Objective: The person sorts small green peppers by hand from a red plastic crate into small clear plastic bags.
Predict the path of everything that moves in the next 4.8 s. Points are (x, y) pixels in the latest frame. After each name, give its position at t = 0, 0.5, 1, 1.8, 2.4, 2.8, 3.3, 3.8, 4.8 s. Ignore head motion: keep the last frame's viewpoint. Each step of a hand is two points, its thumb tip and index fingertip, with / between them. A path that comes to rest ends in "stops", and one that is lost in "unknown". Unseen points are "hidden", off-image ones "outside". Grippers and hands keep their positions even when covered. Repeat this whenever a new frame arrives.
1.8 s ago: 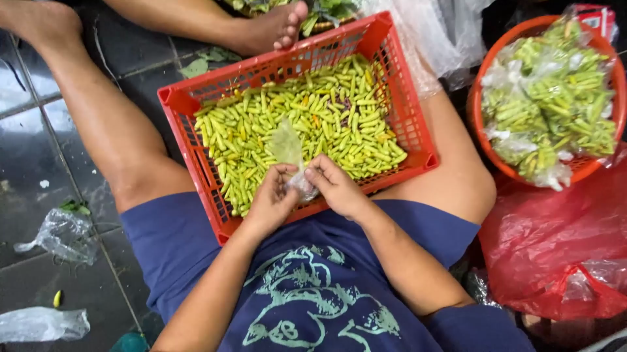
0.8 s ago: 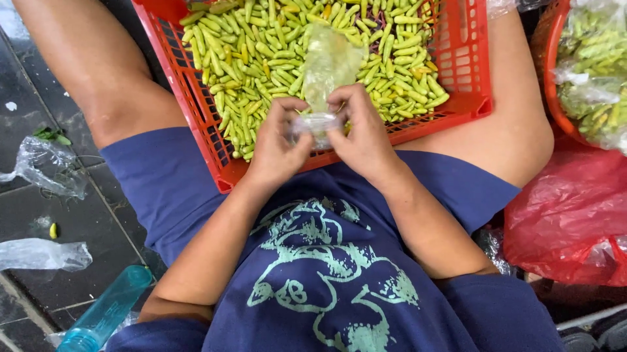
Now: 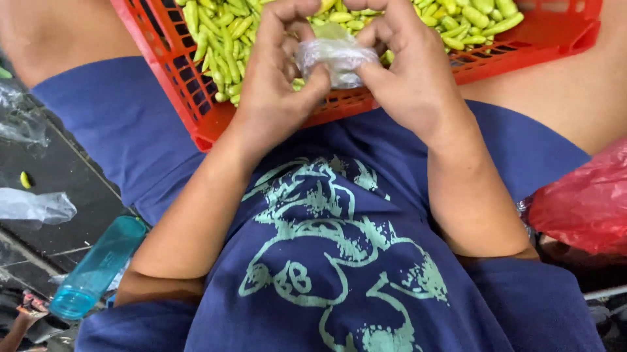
small clear plastic bag: (336, 57) (340, 55) (347, 52) (338, 45) (322, 30) (324, 29) (326, 40) (315, 55) (317, 59)
handful of small green peppers: hidden hidden hidden hidden hidden outside (369, 20) (344, 54) (346, 46)
left hand: (322, 74)/(311, 8) (313, 50)/(311, 40) (350, 105)/(351, 19) (350, 55)/outside (334, 63)/outside (331, 65)/outside (351, 66)/outside (363, 79)/outside (360, 68)/outside
right hand: (367, 67)/(351, 5) (345, 50)/(366, 13) (357, 75)/(357, 27) (357, 52)/(344, 33) (369, 11)/outside (405, 22)/outside (394, 63)/outside (366, 94)/(310, 5) (389, 21)/outside

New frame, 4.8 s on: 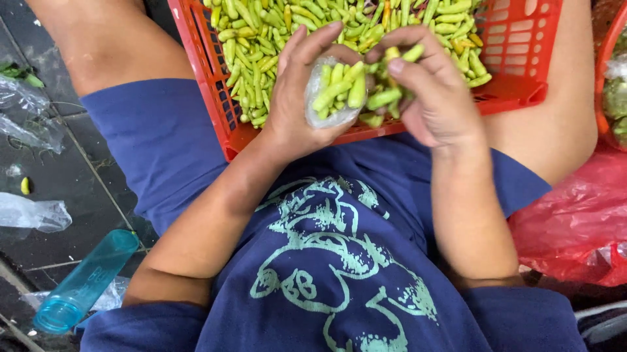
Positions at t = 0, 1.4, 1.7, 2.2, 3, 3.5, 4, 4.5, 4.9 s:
small clear plastic bag: (331, 93) (329, 78) (354, 65) (359, 68) (335, 78) (350, 67) (334, 69) stops
handful of small green peppers: (355, 85) (352, 87) (373, 67) (377, 64) (345, 75) (351, 62) (336, 65) stops
left hand: (365, 103)/(339, 28) (341, 87)/(334, 29) (342, 79)/(336, 46) (335, 63)/(332, 58) (319, 57)/(312, 62) (307, 53)/(303, 60) (332, 67)/(309, 47) (321, 66)/(302, 55) (316, 61)/(305, 47)
right hand: (390, 69)/(389, 42) (342, 92)/(357, 82) (381, 62)/(396, 52) (391, 44)/(399, 37) (385, 27)/(368, 41) (407, 25)/outside (348, 50)/(342, 35) (353, 51)/(351, 23) (345, 64)/(355, 22)

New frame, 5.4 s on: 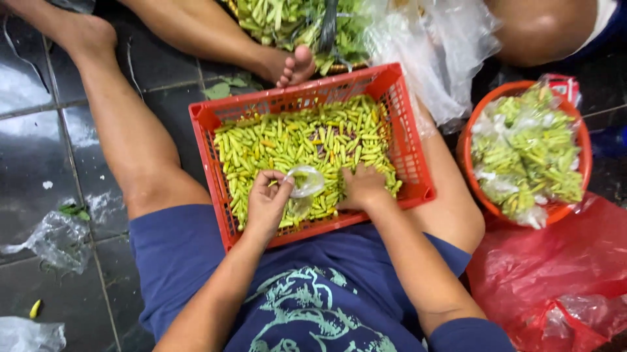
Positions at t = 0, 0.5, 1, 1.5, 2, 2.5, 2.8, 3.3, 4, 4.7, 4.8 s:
small clear plastic bag: (305, 188) (305, 188) (307, 191) (303, 191) (303, 199) (306, 192) (316, 190) (337, 204) (340, 185) (330, 194) (351, 203)
handful of small green peppers: hidden hidden (341, 191) (308, 193) (302, 203) (310, 191) (314, 189) hidden hidden hidden hidden
left hand: (293, 180)/(286, 177) (292, 181)/(286, 180) (294, 182)/(290, 181) (294, 183)/(291, 180) (295, 184)/(292, 180) (289, 180)/(286, 179) (299, 184)/(290, 175) (333, 204)/(325, 181) (309, 224)/(307, 194) (311, 216)/(307, 198) (308, 200)/(323, 219)
right hand: (337, 208)/(344, 169) (326, 209)/(330, 182) (343, 203)/(337, 193) (321, 199)/(301, 189) (311, 206)/(294, 186) (327, 195)/(323, 177) (339, 188)/(338, 170) (306, 204)/(306, 192) (319, 195)/(323, 172) (337, 189)/(346, 181) (342, 184)/(330, 186)

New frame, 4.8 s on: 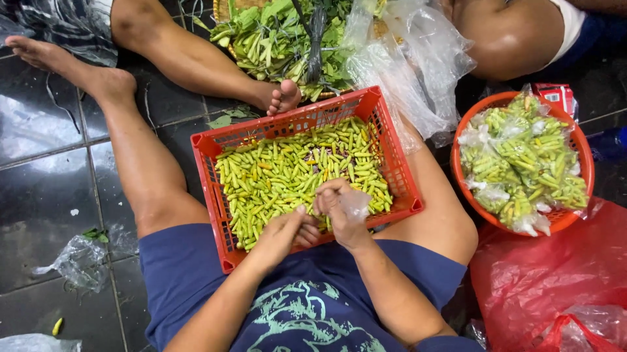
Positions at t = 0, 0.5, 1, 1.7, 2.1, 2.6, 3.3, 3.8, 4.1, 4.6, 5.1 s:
small clear plastic bag: (338, 207) (270, 189) (257, 189) (315, 234) (313, 231) (305, 234) (296, 231) (294, 229) stops
left hand: (298, 207)/(315, 225) (252, 186)/(274, 185) (253, 203)/(280, 200) (307, 254)/(313, 217) (310, 250)/(306, 204) (286, 212)/(270, 187) (291, 220)/(265, 171) (296, 220)/(278, 183) (303, 223)/(294, 213) (295, 216)/(297, 209) (290, 215)/(288, 210)
right hand: (327, 189)/(316, 192) (300, 225)/(278, 235) (307, 203)/(311, 212) (306, 230)/(299, 219) (310, 227)/(303, 221) (298, 216)/(295, 209) (297, 215)/(299, 178) (297, 217)/(297, 207) (298, 216)/(298, 207) (295, 208)/(303, 208) (299, 223)/(298, 209)

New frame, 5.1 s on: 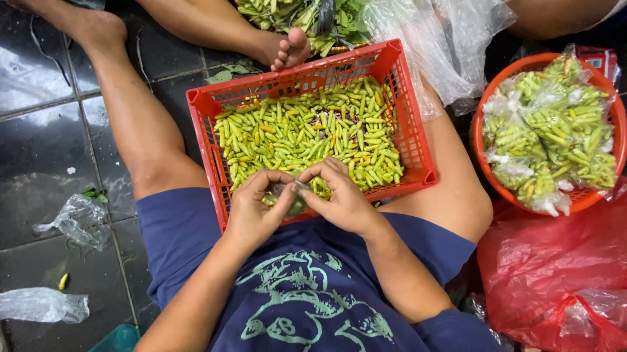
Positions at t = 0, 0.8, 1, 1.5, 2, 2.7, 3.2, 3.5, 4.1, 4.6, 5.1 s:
small clear plastic bag: (295, 198) (306, 190) (305, 203) (295, 206) (305, 189) hidden hidden hidden hidden hidden hidden
small clear plastic bag: hidden hidden hidden hidden hidden hidden (446, 32) (384, 70) (298, 181) (298, 180) (308, 199)
left hand: (293, 188)/(292, 182) (293, 182)/(297, 166) (290, 190)/(295, 183) (279, 196)/(282, 196) (287, 200)/(286, 193) (273, 198)/(275, 182) (278, 209)/(279, 188) (291, 192)/(283, 166) (311, 216)/(313, 210) (302, 201)/(295, 194) (300, 210)/(311, 207)
right hand: (302, 196)/(302, 181) (305, 174)/(311, 172) (303, 186)/(300, 181) (310, 205)/(311, 206) (297, 196)/(291, 175) (503, 117)/(541, 96) (396, 69)/(407, 55) (355, 114)/(363, 109) (327, 191)/(322, 184) (320, 197)/(323, 203) (337, 192)/(333, 191)

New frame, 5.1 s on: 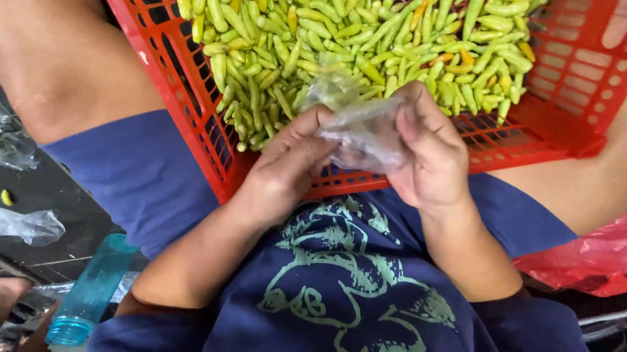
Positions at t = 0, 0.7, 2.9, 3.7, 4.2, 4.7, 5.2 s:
small clear plastic bag: (350, 119) (339, 108) (317, 114) (319, 116) (312, 113) stops
left hand: (335, 138)/(353, 133) (323, 162)/(332, 138) (290, 13)/(284, 5) (297, 74)/(295, 78) (263, 183)/(261, 181) (267, 191)/(263, 190) (264, 155)/(270, 154)
right hand: (407, 114)/(393, 110) (371, 156)/(390, 118) (352, 153)/(341, 130) (350, 152)/(338, 132) (349, 149)/(336, 128) stops

